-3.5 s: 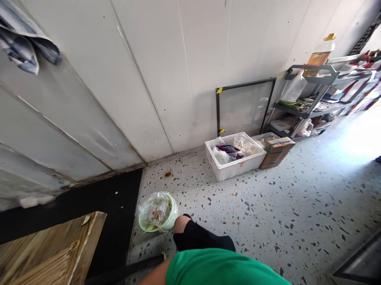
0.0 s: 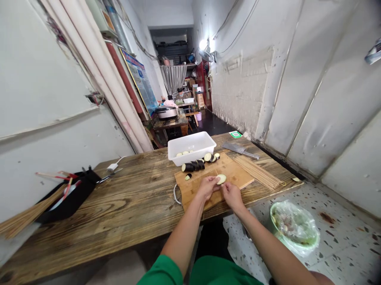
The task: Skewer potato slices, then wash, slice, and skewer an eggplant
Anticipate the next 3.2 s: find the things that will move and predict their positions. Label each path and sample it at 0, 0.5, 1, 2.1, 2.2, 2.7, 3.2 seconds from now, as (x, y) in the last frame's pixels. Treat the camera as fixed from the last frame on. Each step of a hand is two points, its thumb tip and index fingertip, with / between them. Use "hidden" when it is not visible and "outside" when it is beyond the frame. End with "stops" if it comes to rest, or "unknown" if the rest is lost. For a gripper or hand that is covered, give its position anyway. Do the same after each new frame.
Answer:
bamboo skewer: (223, 185) (227, 179) (226, 181) (221, 190) stops
pale oval eggplant slice: (221, 179) (229, 183) (229, 186) (225, 196) stops
dark-rimmed eggplant slice: hidden hidden (204, 166) (210, 173) (210, 173) (209, 174) (208, 176)
left hand: (223, 178)/(221, 180) (203, 170)/(208, 163) (204, 168)/(203, 162) (209, 172)/(209, 169) (209, 172)/(209, 169) (210, 172)/(205, 170) (208, 175)/(206, 168)
right hand: (222, 184)/(221, 191) (229, 187)/(226, 193) (231, 192)/(229, 199) (227, 202)/(226, 209) stops

